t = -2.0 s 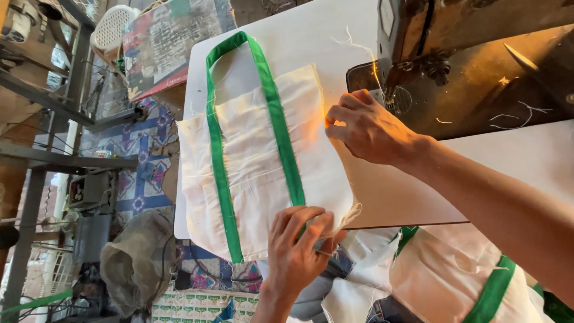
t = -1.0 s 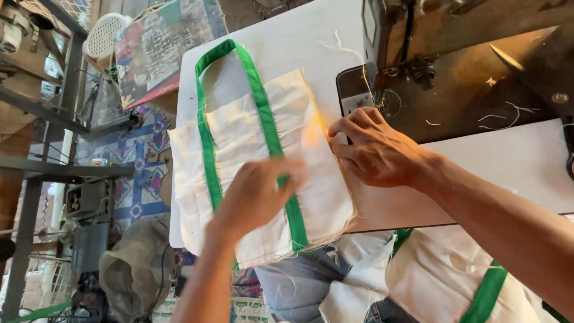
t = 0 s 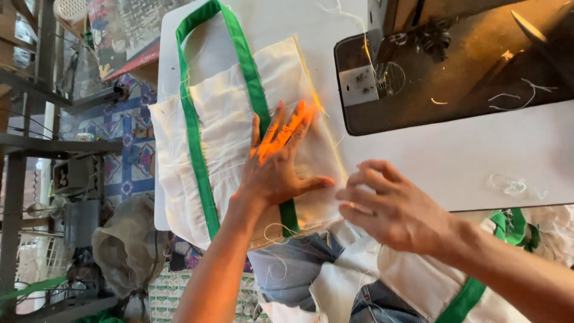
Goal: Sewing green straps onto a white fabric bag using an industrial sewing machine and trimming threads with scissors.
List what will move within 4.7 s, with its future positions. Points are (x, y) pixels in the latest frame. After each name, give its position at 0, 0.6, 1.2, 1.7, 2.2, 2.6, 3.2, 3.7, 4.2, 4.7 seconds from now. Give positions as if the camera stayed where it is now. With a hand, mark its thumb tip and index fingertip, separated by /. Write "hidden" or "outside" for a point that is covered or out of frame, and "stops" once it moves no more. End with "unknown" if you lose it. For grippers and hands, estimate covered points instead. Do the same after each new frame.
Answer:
white tote bag with green straps: (239, 145) (242, 149) (244, 158) (242, 160) (241, 155) stops
long white fabric strip: (341, 276) (341, 276) (341, 276) (341, 276) (341, 276) (341, 276) (341, 276) outside outside outside
left hand: (332, 183)/(308, 113) (329, 175)/(310, 115) (330, 175)/(313, 117) (317, 88)/(298, 52) (320, 87)/(301, 46) (281, 169)/(280, 161) (305, 293)/(298, 299) (373, 282)/(366, 230) outside (86, 106)/(33, 91)
right hand: (348, 212)/(343, 211) (336, 190)/(322, 126) (329, 193)/(322, 130) (325, 176)/(318, 131) (330, 187)/(321, 132) (334, 184)/(322, 131) (366, 301)/(378, 309) (369, 281)/(375, 278) outside/(341, 307) outside

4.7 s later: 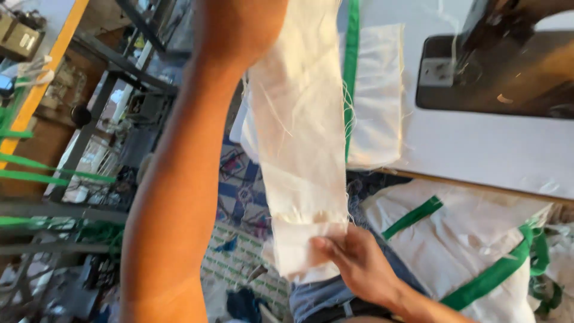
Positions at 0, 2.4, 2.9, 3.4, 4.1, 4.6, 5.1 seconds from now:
white tote bag with green straps: (359, 94) (316, 123) (327, 136) (330, 135) (326, 144) (332, 148) (336, 150)
long white fabric strip: (300, 144) (378, 151) (400, 155) (408, 143) (395, 153) (395, 149) (395, 154)
left hand: outside (402, 79)/(403, 56) (419, 118)/(421, 90) (427, 120)/(425, 91) (425, 121)/(422, 91) (418, 109)/(414, 84) (282, 87)/(274, 92)
right hand: (318, 240)/(315, 244) (441, 183)/(435, 195) (509, 73)/(519, 80) (443, 97)/(449, 101) (429, 97)/(431, 96) (430, 98)/(439, 90) (430, 99)/(441, 92)

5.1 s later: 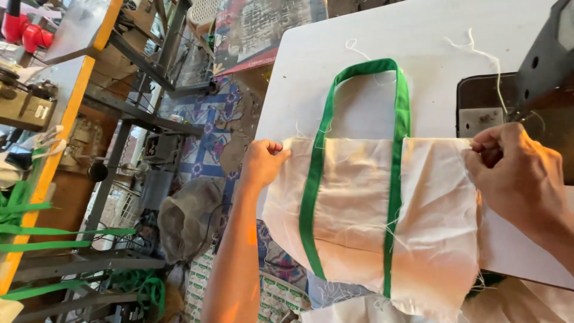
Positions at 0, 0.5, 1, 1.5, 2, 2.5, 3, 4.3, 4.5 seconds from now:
white tote bag with green straps: (359, 211) (352, 209) (358, 210) (361, 208) (373, 204) (368, 204) (381, 208) (374, 195) (375, 195)
long white fabric strip: (435, 229) (430, 233) (434, 237) (441, 243) (451, 240) (442, 239) (461, 248) (453, 241) (450, 240)
left hand: (289, 150)/(281, 154) (286, 155)/(268, 148) (290, 153)/(272, 145) (471, 227)/(457, 159) (482, 228)/(471, 160) (484, 221)/(468, 153) (493, 230)/(487, 160) (457, 166)/(447, 110) (458, 166)/(448, 110)
right hand: (471, 156)/(485, 147) (472, 156)/(484, 143) (480, 155)/(487, 141) (448, 219)/(453, 165) (510, 236)/(565, 171) (521, 230)/(536, 160) (513, 235)/(505, 165) outside outside

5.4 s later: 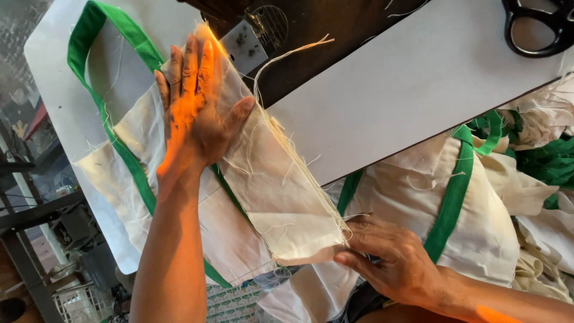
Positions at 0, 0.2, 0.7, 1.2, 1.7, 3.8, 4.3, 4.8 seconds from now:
white tote bag with green straps: (199, 179) (200, 180) (198, 182) (203, 197) (205, 183) stops
long white fabric strip: (269, 179) (270, 177) (269, 179) (298, 200) (293, 178) (302, 184) (302, 186) (298, 181)
left hand: (249, 99)/(206, 45) (250, 99)/(205, 44) (253, 97)/(207, 41) (305, 144)/(258, 73) (312, 128)/(264, 53) (312, 121)/(267, 47) (308, 121)/(267, 48) (302, 119)/(262, 47)
right hand: (338, 257)/(341, 250) (340, 246)/(333, 240) (341, 238)/(350, 255) (317, 174)/(283, 110) (295, 95)/(279, 48) unknown

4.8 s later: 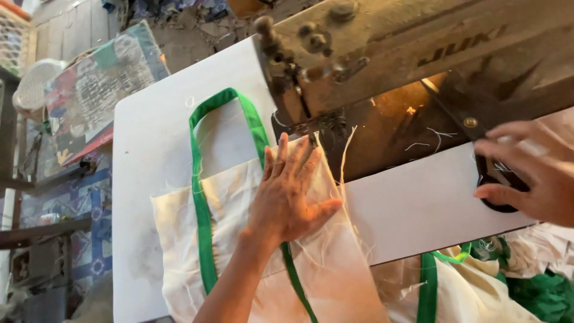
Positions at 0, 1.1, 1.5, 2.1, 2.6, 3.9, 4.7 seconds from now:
white tote bag with green straps: (251, 240) (247, 250) (245, 249) (250, 257) (271, 254) (271, 246) (283, 246)
long white fabric strip: (327, 256) (330, 263) (329, 256) (332, 260) (340, 257) stops
left hand: (339, 205)/(317, 149) (342, 209)/(317, 152) (345, 209)/(319, 153) (336, 200)/(315, 145) (377, 318)/(352, 248) outside outside
right hand: (480, 184)/(486, 148) (391, 99)/(365, 109) (351, 115)/(351, 117) (392, 134)/(414, 132) outside/(376, 270) (385, 318)/(366, 281) outside/(381, 314)

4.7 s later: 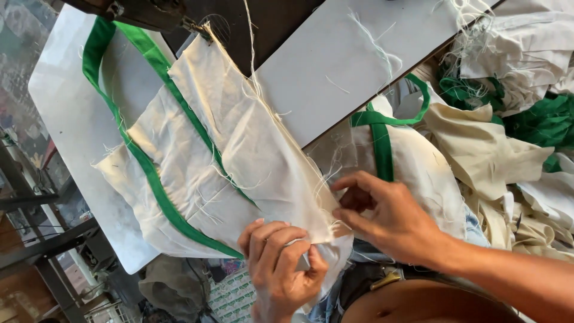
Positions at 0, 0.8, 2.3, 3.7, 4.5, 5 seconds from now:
white tote bag with green straps: (202, 166) (199, 174) (188, 187) (185, 197) (175, 185) (172, 187)
long white fabric strip: (269, 161) (260, 167) (243, 181) (251, 169) (240, 169) (233, 170)
left hand: (316, 247)/(310, 246) (317, 236)/(316, 242) (304, 252)/(306, 265) (301, 235)/(319, 249) (315, 240)/(321, 254) (303, 246)/(312, 261)
right hand: (337, 216)/(333, 197) (337, 231)/(331, 212) (301, 151)/(277, 141) (305, 146)/(290, 143) (248, 119)/(265, 129) (244, 134)/(259, 137)

